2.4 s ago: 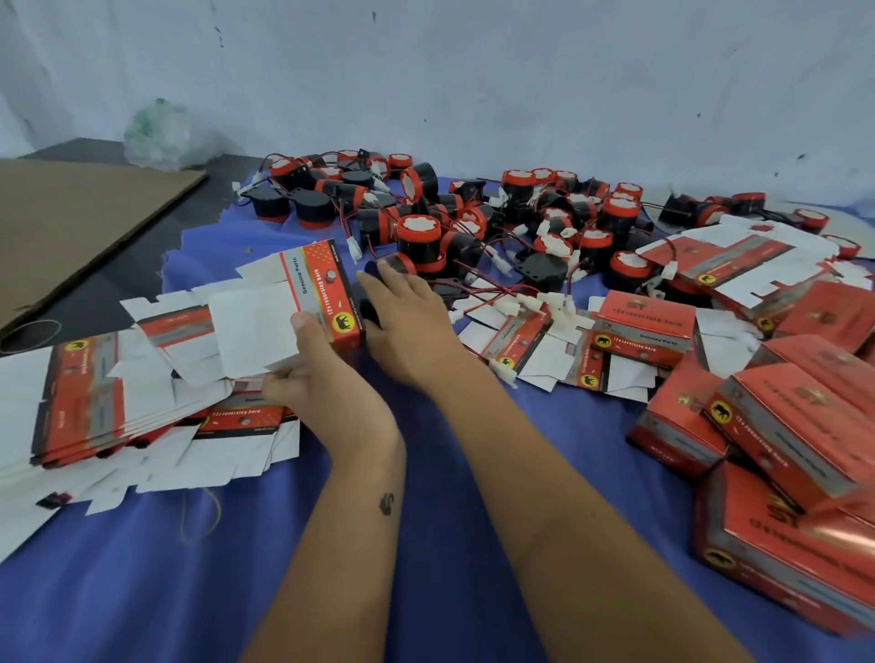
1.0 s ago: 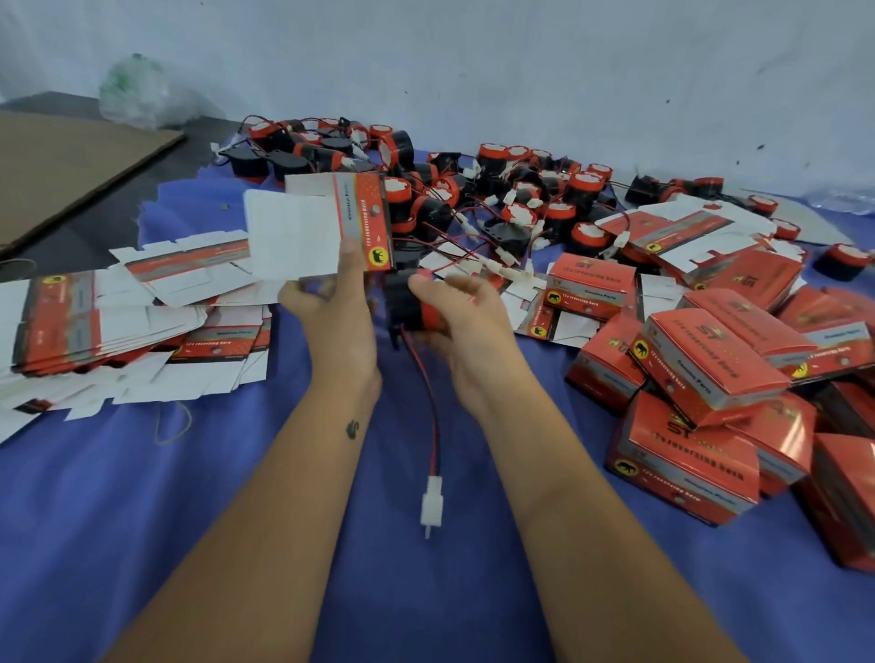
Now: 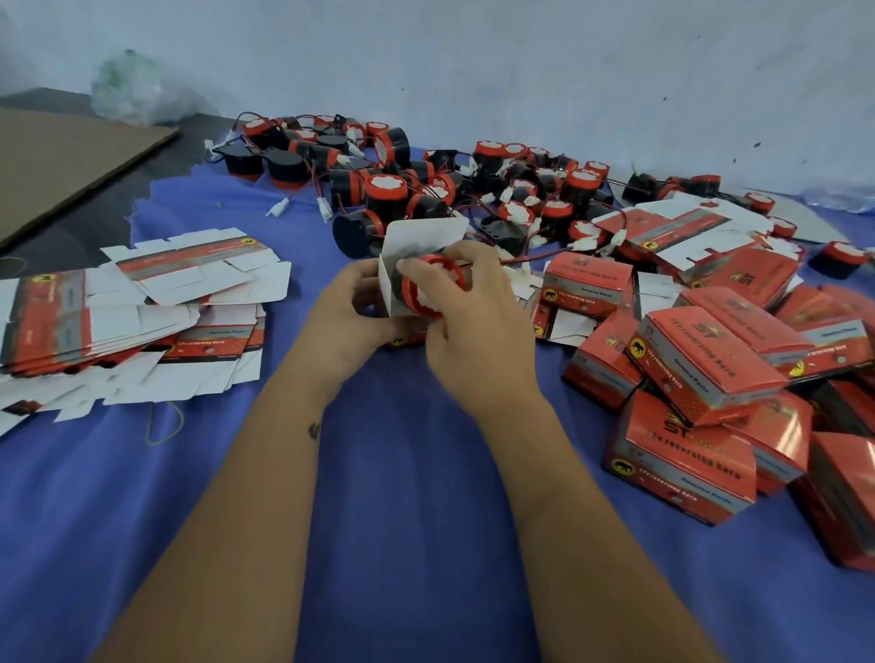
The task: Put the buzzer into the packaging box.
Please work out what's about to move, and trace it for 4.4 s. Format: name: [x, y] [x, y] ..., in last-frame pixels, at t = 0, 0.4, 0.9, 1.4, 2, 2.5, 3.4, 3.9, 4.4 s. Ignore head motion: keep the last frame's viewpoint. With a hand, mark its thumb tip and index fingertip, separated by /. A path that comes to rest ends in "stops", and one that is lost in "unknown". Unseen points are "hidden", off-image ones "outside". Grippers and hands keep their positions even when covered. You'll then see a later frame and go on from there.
red and white packaging box: [410, 294] [418, 297] [414, 301] [427, 310] [427, 323] [427, 323] [419, 328] stops
red and black wired buzzer: [429, 284] [419, 286] [414, 295] [408, 295] [402, 304] [403, 304] [404, 308] hidden hidden
left hand: [422, 321]/[402, 264] [403, 331]/[403, 264] [419, 314]/[399, 259] [412, 290]/[402, 265] [418, 299]/[409, 272] [420, 298]/[414, 271] [376, 268]/[407, 291] [392, 305]/[417, 291] [409, 300]/[430, 292]
right hand: [442, 320]/[407, 260] [404, 311]/[428, 254] [434, 290]/[436, 308] [514, 272]/[535, 285] [474, 239]/[467, 250] [436, 295]/[436, 262] [451, 300]/[436, 282] [458, 320]/[422, 290] [441, 323]/[423, 289]

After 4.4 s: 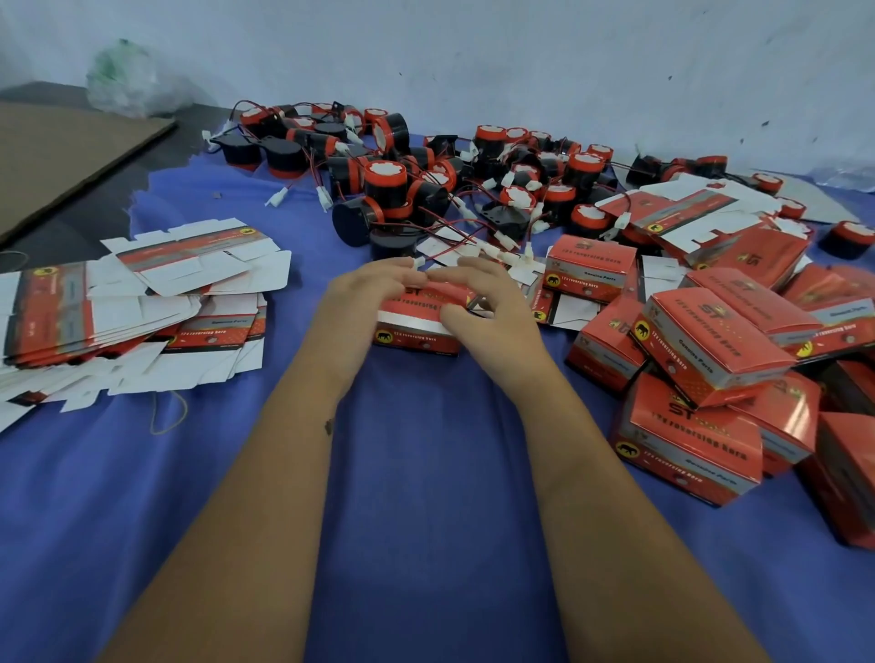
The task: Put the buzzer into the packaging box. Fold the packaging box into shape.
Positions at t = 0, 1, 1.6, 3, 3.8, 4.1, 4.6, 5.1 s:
red and white packaging box: [417, 317] [427, 308] [431, 306] [434, 307] [376, 259] [338, 256] [273, 294] [273, 294]
red and white packaging box: [451, 250] [451, 250] [451, 250] [451, 250] [451, 250] [463, 276] [431, 288] [403, 282]
flat red and white box blank: [545, 305] [545, 305] [545, 305] [545, 305] [545, 305] [570, 310] [470, 338] [438, 358]
left hand: [410, 286]/[431, 277] [410, 289]/[424, 259] [414, 297]/[425, 277] [420, 319]/[421, 302] [387, 276]/[358, 237] [319, 280]/[331, 215] [363, 296]/[338, 244] [350, 274]/[353, 231]
right hand: [443, 309]/[424, 274] [447, 288]/[436, 266] [447, 302]/[445, 288] [466, 301]/[452, 293] [507, 293]/[497, 272] [470, 310]/[475, 288] [486, 313]/[487, 285] [414, 308]/[433, 285]

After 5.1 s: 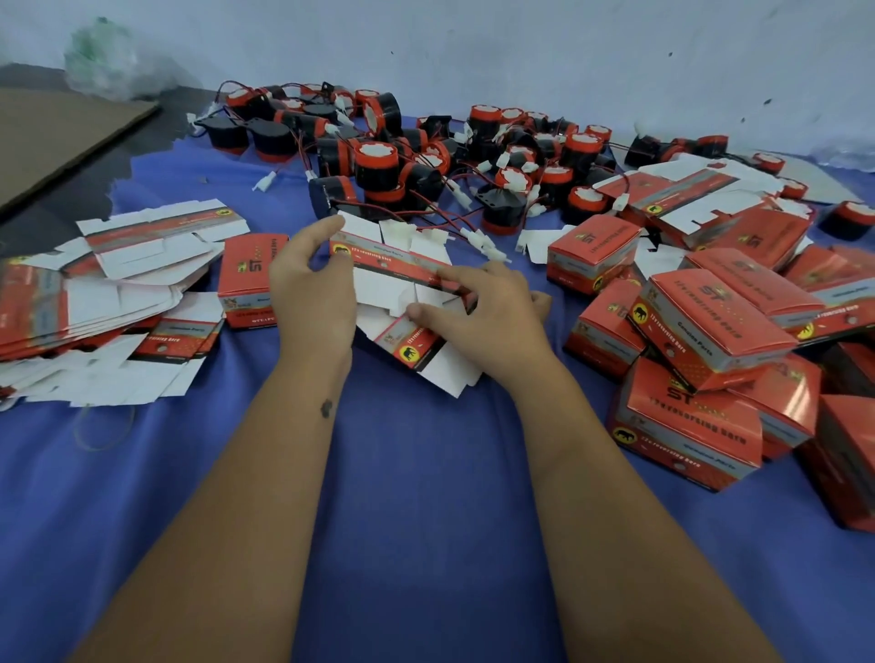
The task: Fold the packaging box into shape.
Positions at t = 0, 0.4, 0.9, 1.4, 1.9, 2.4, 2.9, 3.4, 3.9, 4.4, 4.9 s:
red and white packaging box: [394, 267] [413, 261] [444, 256] [425, 227] [455, 258] [404, 240] [428, 254] [453, 265] [407, 245] [413, 270] [429, 268]
left hand: [339, 259]/[342, 215] [433, 286]/[386, 198] [455, 314]/[382, 195] [448, 270]/[379, 175] [447, 283]/[424, 198] [382, 216]/[377, 190] [363, 204]/[407, 190] [437, 242]/[437, 204] [378, 229]/[376, 193] [386, 238]/[403, 245] [417, 267]/[411, 204]
right hand: [406, 294]/[426, 270] [482, 248]/[482, 281] [520, 228]/[503, 269] [481, 240]/[476, 276] [527, 239]/[511, 272] [406, 263]/[444, 195] [449, 235]/[457, 209] [466, 234]/[463, 231] [455, 223]/[434, 211] [451, 260]/[437, 241] [442, 264]/[448, 233]

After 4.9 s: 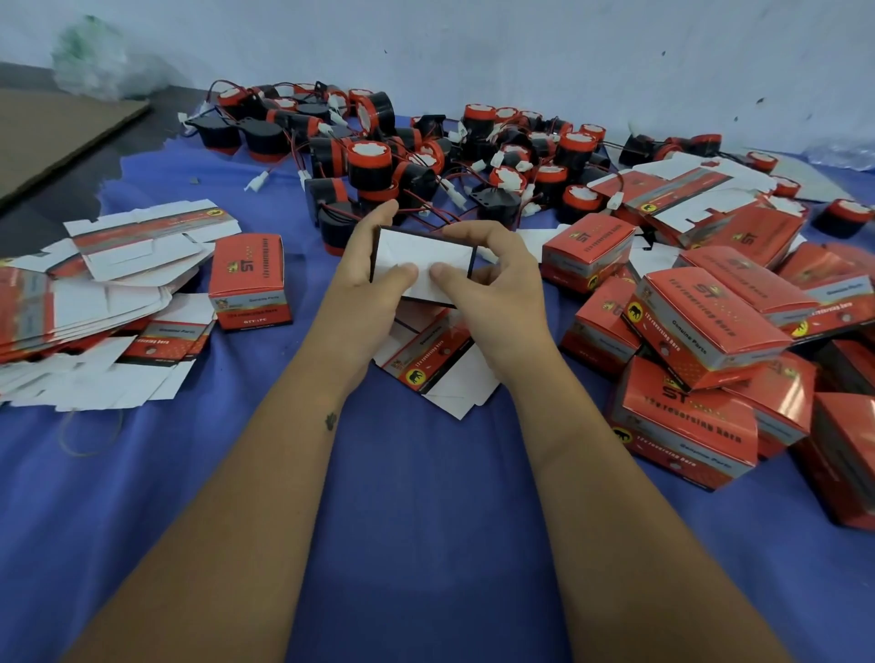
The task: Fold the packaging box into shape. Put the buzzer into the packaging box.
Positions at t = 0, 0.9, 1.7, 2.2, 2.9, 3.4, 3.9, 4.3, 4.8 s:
red and white packaging box: [422, 267] [393, 261] [357, 207] [335, 193] [375, 212] [347, 208] [406, 238] [409, 247] [405, 245]
red and black wired buzzer: [496, 206] [496, 206] [496, 206] [420, 266] [407, 289] [475, 247] [483, 239] [435, 258] [426, 257]
left hand: [410, 267]/[404, 203] [366, 234]/[364, 222] [339, 210]/[335, 217] [317, 201]/[312, 205] [354, 214]/[340, 222] [327, 211]/[322, 226] [437, 292]/[389, 233] [438, 293]/[405, 224] [438, 293]/[405, 226]
right hand: [436, 263]/[441, 232] [464, 244]/[450, 243] [419, 240]/[414, 265] [540, 154]/[512, 143] [416, 331]/[418, 250] [504, 226]/[457, 233] [458, 248]/[508, 200] [418, 274]/[445, 220] [420, 274]/[446, 230]

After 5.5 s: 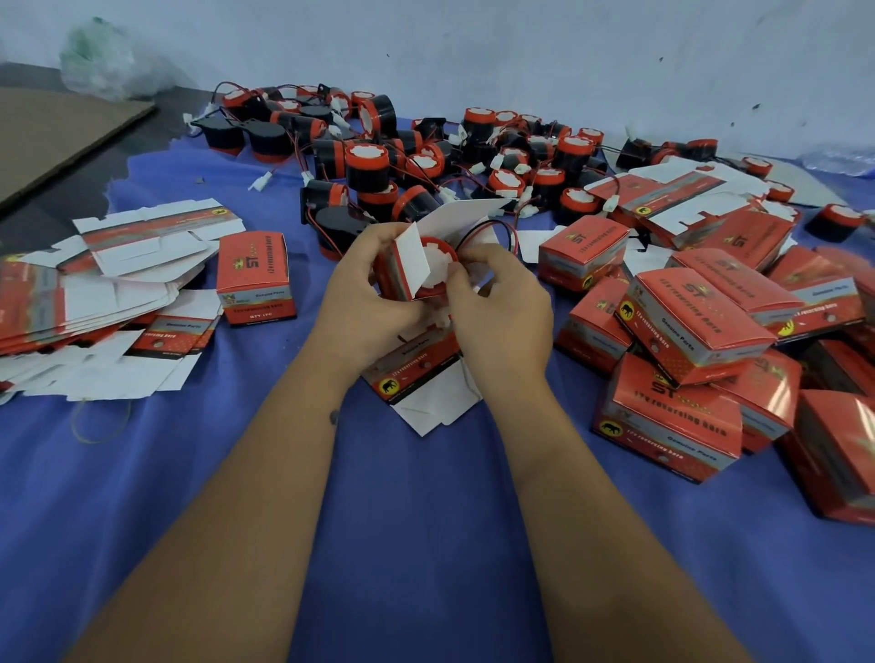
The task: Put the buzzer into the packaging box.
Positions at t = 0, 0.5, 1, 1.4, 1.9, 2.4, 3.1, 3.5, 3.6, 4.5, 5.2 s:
red and white packaging box: [424, 260] [432, 248] [378, 233] [379, 229] [403, 248] [414, 281] [412, 289] [415, 297] [414, 297] [408, 305] [418, 293]
red and black wired buzzer: [433, 267] [416, 259] [364, 251] [368, 238] [399, 256] [397, 278] [386, 276] hidden hidden hidden hidden
left hand: [427, 305]/[415, 232] [434, 278]/[412, 214] [367, 245]/[344, 218] [372, 238]/[337, 200] [397, 258]/[374, 200] [389, 268]/[404, 246] [422, 254]/[394, 236] [399, 271]/[395, 243] [398, 270]/[394, 241] [389, 279]/[400, 263] [414, 289]/[425, 248]
right hand: [457, 261]/[450, 266] [438, 263]/[433, 311] [455, 275]/[456, 261] [429, 266]/[439, 303] [430, 256]/[426, 261] [445, 276]/[449, 276] [429, 287]/[421, 287] [454, 270]/[443, 249] [442, 273]/[435, 258] [453, 286]/[426, 268] [428, 295]/[423, 261]

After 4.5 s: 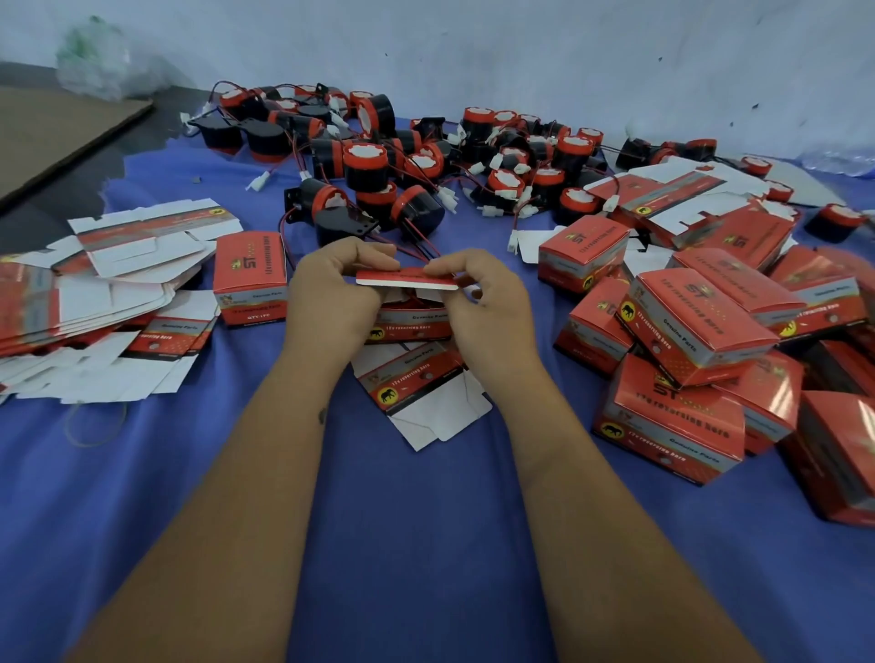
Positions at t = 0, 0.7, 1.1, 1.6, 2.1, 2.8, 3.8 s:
red and white packaging box: [407, 306] [417, 293] [417, 294] [422, 291] [424, 291] [419, 287] hidden
flat red and white box blank: [417, 375] [417, 375] [417, 375] [417, 375] [417, 375] [417, 375] [440, 383]
left hand: [387, 279]/[398, 264] [413, 290]/[424, 248] [410, 296]/[422, 249] [396, 269]/[403, 245] [419, 300]/[422, 278] [425, 309]/[429, 249] [377, 251]/[396, 224]
right hand: [452, 287]/[425, 268] [427, 296]/[422, 261] [431, 294]/[429, 258] [443, 271]/[436, 256] [449, 284]/[445, 283] [467, 285]/[447, 250] [444, 318]/[469, 288]

